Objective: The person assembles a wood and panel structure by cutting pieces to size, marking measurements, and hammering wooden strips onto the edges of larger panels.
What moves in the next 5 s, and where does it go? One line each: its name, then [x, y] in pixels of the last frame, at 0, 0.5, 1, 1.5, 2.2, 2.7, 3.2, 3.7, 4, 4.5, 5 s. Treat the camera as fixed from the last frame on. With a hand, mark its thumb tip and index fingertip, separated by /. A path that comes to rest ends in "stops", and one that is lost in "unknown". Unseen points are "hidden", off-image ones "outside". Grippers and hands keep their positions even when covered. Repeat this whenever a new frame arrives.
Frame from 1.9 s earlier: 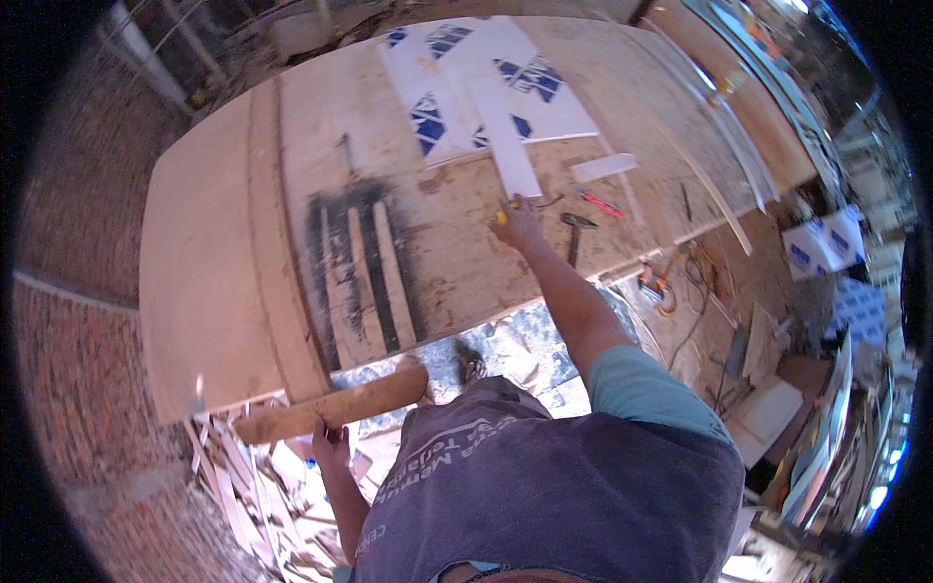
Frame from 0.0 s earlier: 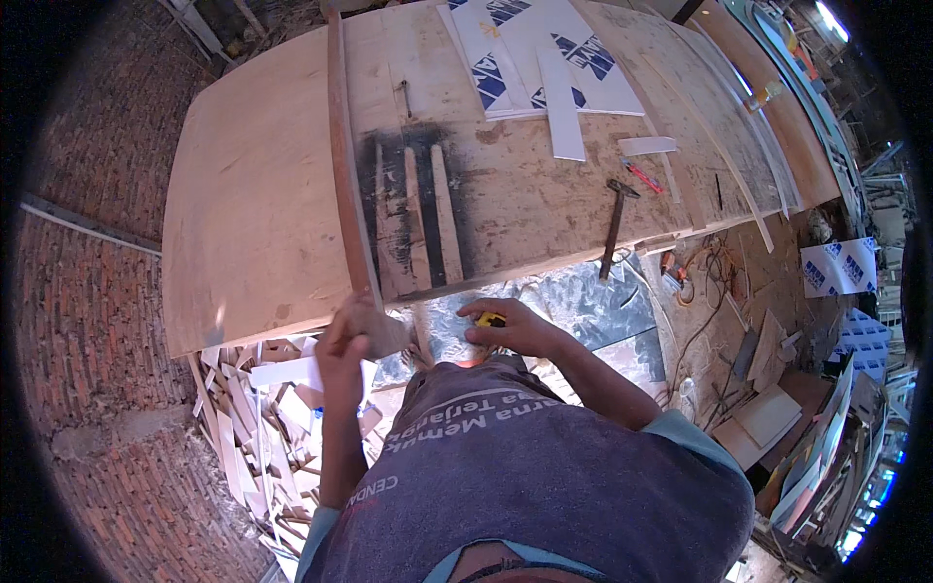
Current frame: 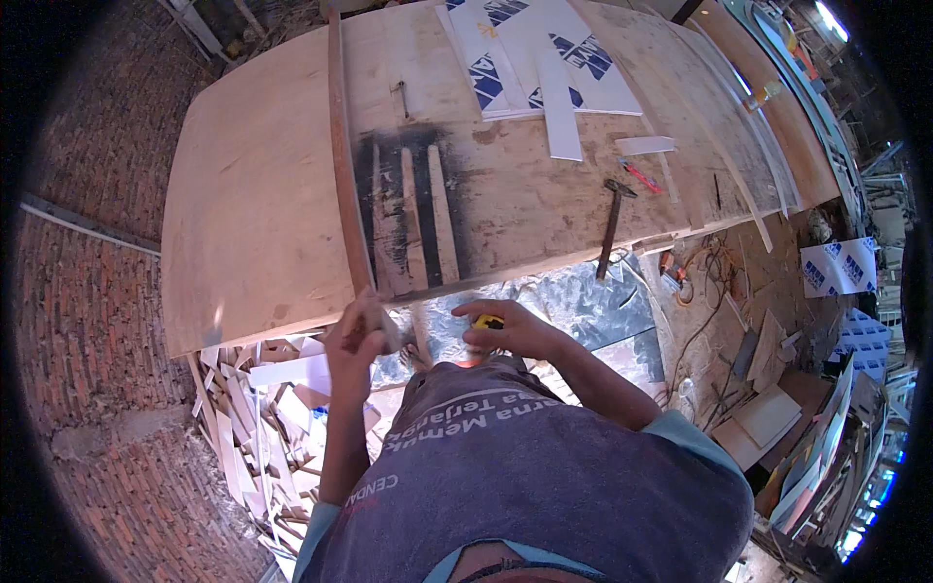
wooden T-square guide: [347, 197] [386, 207] [381, 198] [371, 186] [372, 152] stops
yellow tape measure: [488, 324] [522, 324] [541, 328] [515, 319] [544, 221] [545, 207] stops
left hand: [382, 335]/[372, 297] [366, 354]/[368, 368] [320, 345]/[338, 352] [315, 325]/[327, 339] [284, 267]/[264, 286] [295, 248]/[270, 265] stops
right hand: [465, 339]/[458, 317] [510, 300]/[506, 305] [515, 306]/[519, 314] [500, 291]/[503, 305] [530, 231]/[536, 208] [536, 211]/[548, 185] stops

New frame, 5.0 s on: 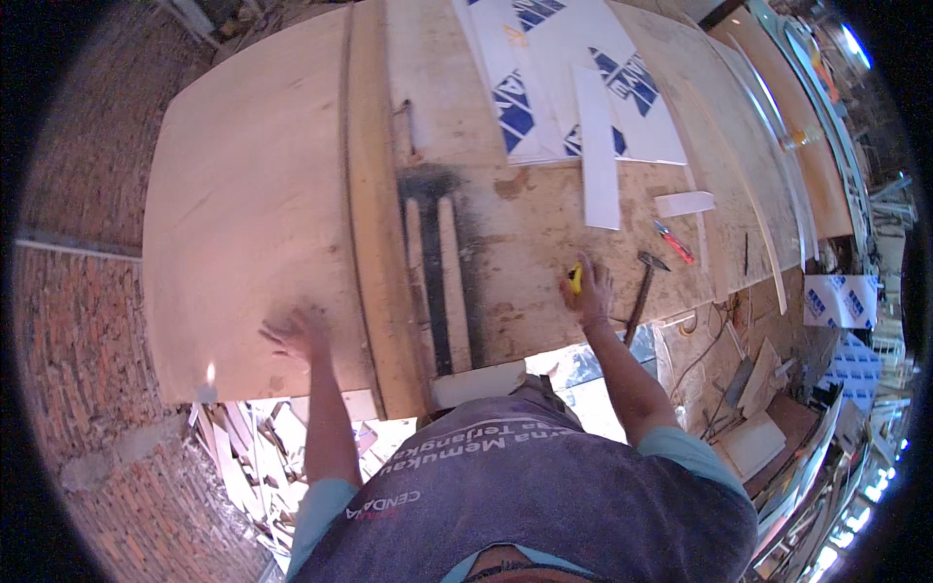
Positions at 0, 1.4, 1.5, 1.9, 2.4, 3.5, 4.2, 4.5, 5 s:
wooden T-square guide: [378, 230] [388, 233] [387, 233] [385, 233] [384, 233] [383, 234] [381, 236] [381, 228] [364, 204]
yellow tape measure: [577, 278] [463, 140] [462, 140] [462, 141] [460, 140] [457, 140] [454, 141] [475, 177] [676, 278]
left hand: [295, 307]/[266, 320] [320, 411]/[337, 415] [319, 408]/[336, 408] [320, 399]/[330, 395] [321, 397]/[331, 395] [321, 395]/[333, 397] [322, 398]/[332, 398] [321, 395]/[331, 391] [307, 402]/[311, 422]
right hand: [561, 277]/[579, 252] [459, 143]/[460, 142] [458, 141]/[460, 140] [452, 146]/[458, 142] [452, 142]/[459, 138] [448, 144]/[455, 140] [445, 144]/[452, 139] [456, 187]/[470, 166] [658, 270]/[675, 269]

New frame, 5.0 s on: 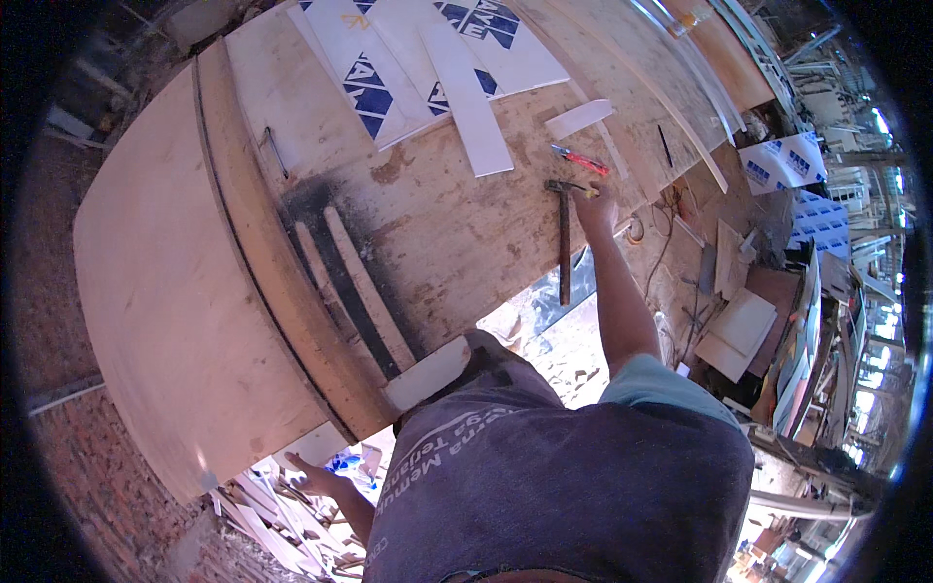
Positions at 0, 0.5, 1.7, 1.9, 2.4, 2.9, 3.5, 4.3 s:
wooden T-square guide: [262, 245] [279, 266] stops
hammer with wooden handle: [564, 236] [553, 234] [334, 331] [343, 333] [260, 113] [225, 108] [262, 126] [575, 213]
left hand: [288, 455]/[303, 470] [366, 394]/[305, 408] [375, 379]/[308, 392] [372, 377]/[306, 391] unknown
right hand: [569, 191]/[588, 183] [549, 238]/[566, 222] [384, 339]/[353, 328] [386, 328]/[357, 321] [296, 132]/[277, 108] [252, 108]/[235, 99] [294, 141]/[283, 123] [578, 246]/[582, 242]

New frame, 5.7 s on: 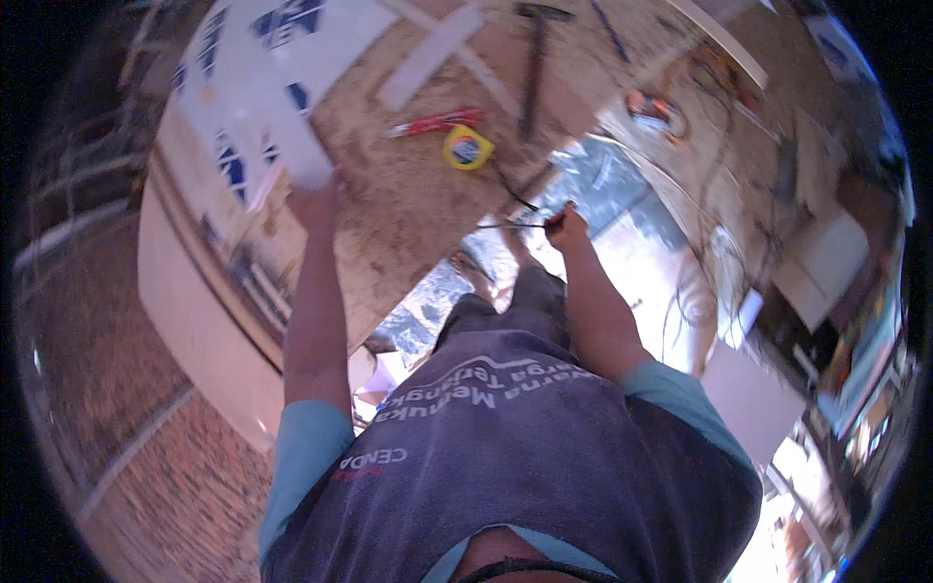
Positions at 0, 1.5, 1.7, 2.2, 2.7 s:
long white panel strip: [287, 124] [284, 290] [285, 311] [291, 314] [287, 305]
left hand: [341, 175]/[301, 180] [328, 375]/[348, 325] [317, 391]/[338, 347] [320, 395]/[312, 392] [342, 382]/[319, 362]
right hand: [565, 204]/[560, 208] [378, 300]/[364, 269] [326, 333]/[313, 298] [316, 339]/[306, 305] [321, 325]/[302, 292]

